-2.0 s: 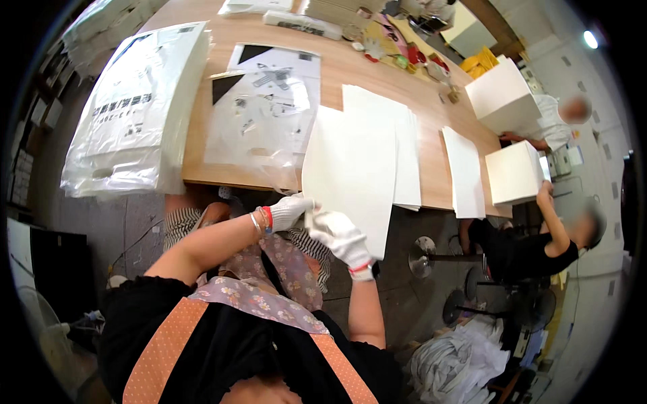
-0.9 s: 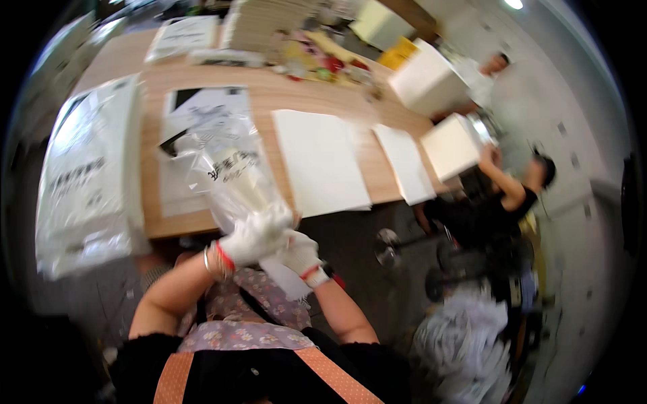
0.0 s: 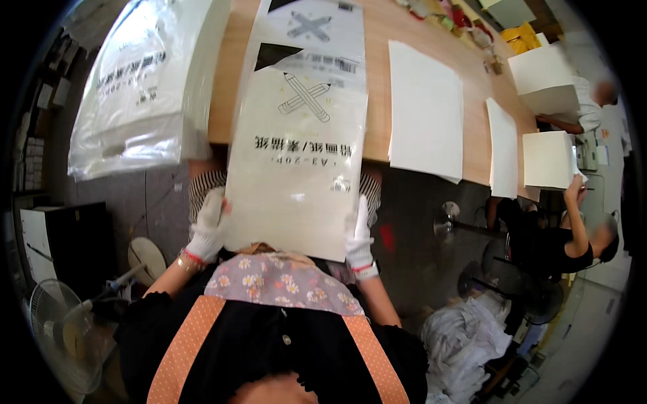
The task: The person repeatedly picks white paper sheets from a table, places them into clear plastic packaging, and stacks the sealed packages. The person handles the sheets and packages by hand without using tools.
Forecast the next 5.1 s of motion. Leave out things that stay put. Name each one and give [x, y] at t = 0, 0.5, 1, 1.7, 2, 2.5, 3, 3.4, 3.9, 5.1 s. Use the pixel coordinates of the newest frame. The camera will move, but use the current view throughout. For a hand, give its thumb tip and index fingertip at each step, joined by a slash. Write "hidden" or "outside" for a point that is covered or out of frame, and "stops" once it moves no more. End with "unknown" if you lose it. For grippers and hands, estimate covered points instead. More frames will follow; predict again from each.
clear printed plastic bag: [298, 141] [299, 134] [169, 44] [141, 69] stops
bundle of white paper sheets: [295, 165] [300, 124] [167, 35] [145, 58] stops
clear printed plastic bag: [313, 30] [313, 30] [313, 30] [313, 30] [313, 30] [305, 40] [355, 41] [356, 69] [414, 103] [295, 62]
bundle of white paper sheets: [425, 111] [425, 111] [425, 111] [425, 111] [425, 111] [425, 111] [425, 111] [425, 111] [426, 114] [394, 148]
left hand: [227, 202]/[229, 192] [231, 208]/[234, 206] [73, 168]/[78, 165] [291, 130]/[293, 122] [307, 118]/[303, 110] [302, 97]/[300, 97] [273, 56]/[275, 60] [311, 72]/[317, 48] [302, 148]/[315, 142] [335, 114]/[339, 86]
right hand: [350, 218]/[364, 195] [358, 227]/[357, 213] [237, 123]/[232, 107] [308, 200]/[302, 198] [307, 200]/[301, 199] [311, 154]/[303, 153] [355, 110]/[361, 109] [297, 117]/[297, 113] [394, 157]/[410, 145] [373, 186]/[381, 177]

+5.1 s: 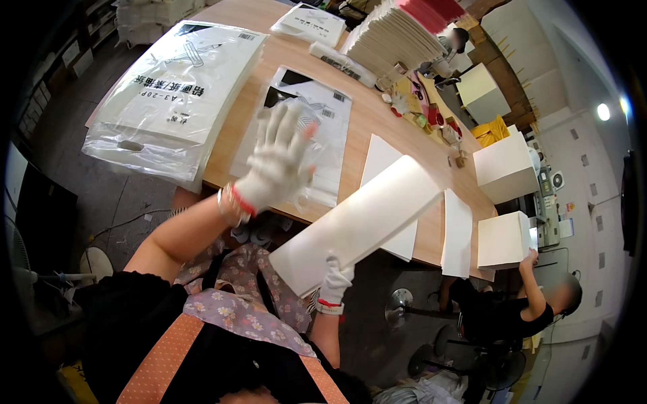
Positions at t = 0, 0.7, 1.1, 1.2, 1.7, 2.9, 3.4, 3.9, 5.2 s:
clear printed plastic bag: [303, 136] [321, 147] [305, 158] [300, 159] [269, 186] [260, 159] [177, 92] [168, 88] [169, 86]
bundle of white paper sheets: [356, 224] [304, 203] [282, 204] [273, 215] [260, 221] [262, 149] [184, 81] [175, 79] [175, 77]
clear printed plastic bag: [313, 89] [313, 89] [313, 89] [313, 89] [313, 89] [313, 89] [313, 89] [313, 89] [302, 136]
left hand: [316, 184]/[324, 163] [320, 225]/[331, 212] [247, 164]/[252, 156] [235, 175]/[236, 171] [209, 243]/[202, 232] [177, 212]/[189, 217] [72, 132]/[73, 123] [103, 125]/[97, 114] [279, 124]/[281, 128]
right hand: [333, 253]/[341, 247] [332, 228]/[351, 223] [335, 208]/[345, 204] [329, 214]/[339, 210] [312, 235]/[326, 212] [294, 216]/[284, 204] [210, 150]/[210, 151] [181, 134]/[212, 117] [311, 196]/[317, 192]

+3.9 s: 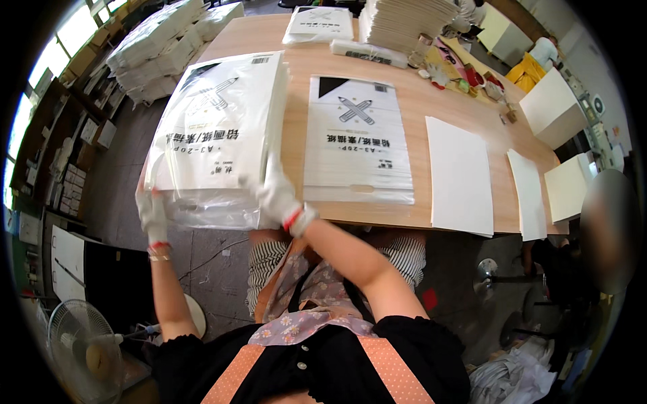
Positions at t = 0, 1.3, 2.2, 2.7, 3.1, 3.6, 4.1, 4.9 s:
clear printed plastic bag: [357, 139] [380, 141] [380, 163] [380, 163] [380, 163] [374, 159] [406, 170] [371, 185]
bundle of white paper sheets: [460, 175] [460, 175] [464, 180] [456, 203] [430, 225] [467, 220] [415, 213] [364, 240]
left hand: [158, 189]/[147, 180] [341, 138]/[345, 141] [346, 199]/[358, 174] [411, 226]/[415, 231] [394, 271]/[396, 241] [381, 187]/[384, 165] [434, 235]/[442, 219] [308, 224]/[308, 218]
right hand: [246, 179]/[271, 151] [391, 199]/[396, 194] [432, 227]/[447, 211] [430, 231]/[431, 228] [440, 255]/[424, 245] [443, 264]/[448, 255] [424, 254]/[429, 243] [411, 254]/[423, 229]

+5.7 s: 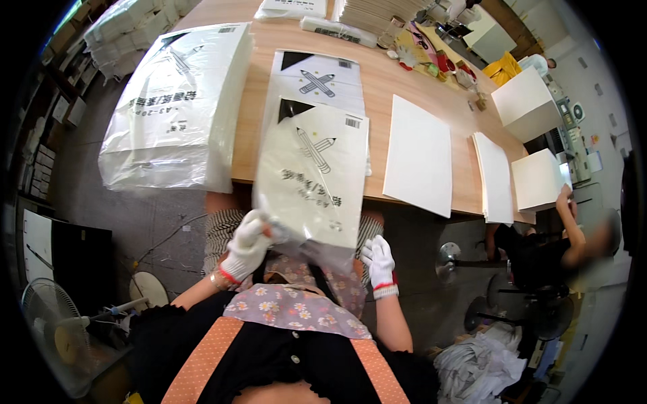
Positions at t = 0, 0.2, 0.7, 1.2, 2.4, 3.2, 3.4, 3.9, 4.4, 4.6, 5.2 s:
clear printed plastic bag: [310, 184] [289, 149] [171, 97] stops
bundle of white paper sheets: [312, 176] [290, 138] [175, 84] stops
clear printed plastic bag: [317, 81] [317, 81] [317, 81] [316, 108] [338, 107] [341, 128] [341, 128] [341, 128] [341, 128] [341, 128] [323, 111]
bundle of white paper sheets: [420, 155] [420, 155] [420, 155] [420, 155] [420, 155] [431, 162] [431, 164] [408, 190] [399, 191] [398, 197] [350, 197]
left hand: [265, 238]/[267, 235] [246, 224]/[243, 223] [116, 178]/[117, 174] [319, 160]/[315, 153] [329, 119]/[334, 98] [306, 221]/[308, 213] [325, 229]/[329, 221] [360, 201]/[367, 198] [351, 255]/[366, 223] [343, 235]/[358, 220] [366, 125]/[372, 114]
right hand: [368, 245]/[362, 240] [326, 210]/[312, 200] [216, 175]/[213, 174] [310, 235]/[304, 235] [306, 155]/[307, 143] [377, 192]/[387, 181] [382, 201]/[387, 189] [384, 221]/[389, 210] [363, 216]/[362, 213] [372, 224]/[370, 220] [370, 250]/[374, 245]

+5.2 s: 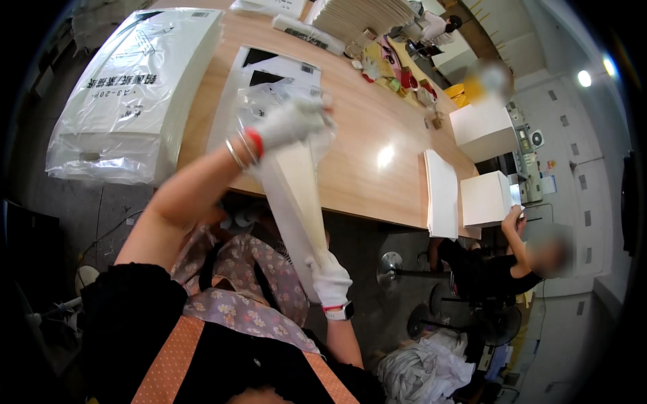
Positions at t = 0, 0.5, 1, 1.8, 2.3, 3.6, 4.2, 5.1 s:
clear printed plastic bag: [283, 116] [315, 134] [286, 144] [254, 224] [272, 185] [130, 84] stops
bundle of white paper sheets: [298, 207] [308, 183] [276, 186] [257, 214] [274, 177] [137, 76] stops
left hand: [325, 136]/[332, 126] [322, 204]/[330, 192] [282, 202]/[290, 194] [189, 276]/[197, 265] [226, 239]/[227, 238] [161, 221]/[159, 220] [141, 214]/[138, 208] [353, 213]/[362, 207]
right hand: [314, 261]/[319, 256] [304, 229]/[313, 218] [325, 194]/[336, 192] [280, 302]/[277, 297] [301, 246]/[296, 239] [299, 246]/[293, 239] [334, 250]/[326, 246] [442, 237]/[437, 239]

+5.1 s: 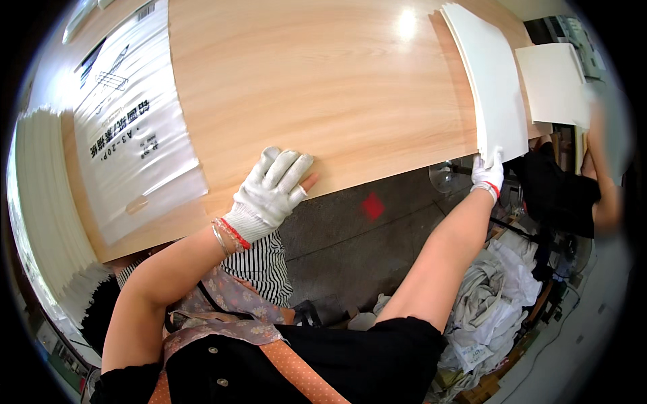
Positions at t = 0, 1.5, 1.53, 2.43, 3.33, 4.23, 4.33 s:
clear printed plastic bag: [126, 126] [126, 126] [126, 126] [126, 126] [113, 136] [64, 266] [64, 266]
staggered stack of white paper: [490, 81] [421, 81] [400, 89] [297, 71] [311, 77] stops
left hand: [302, 186]/[310, 174] [294, 199]/[304, 181] [288, 207]/[298, 185] [147, 260]/[143, 255] [86, 169]/[93, 170] [72, 284]/[50, 286] [89, 309]/[74, 311]
right hand: [501, 151]/[494, 149] [385, 118]/[385, 114] [369, 124]/[370, 120] [340, 165]/[326, 157] [173, 174]/[182, 165] [268, 196]/[284, 170] [287, 190]/[313, 157]

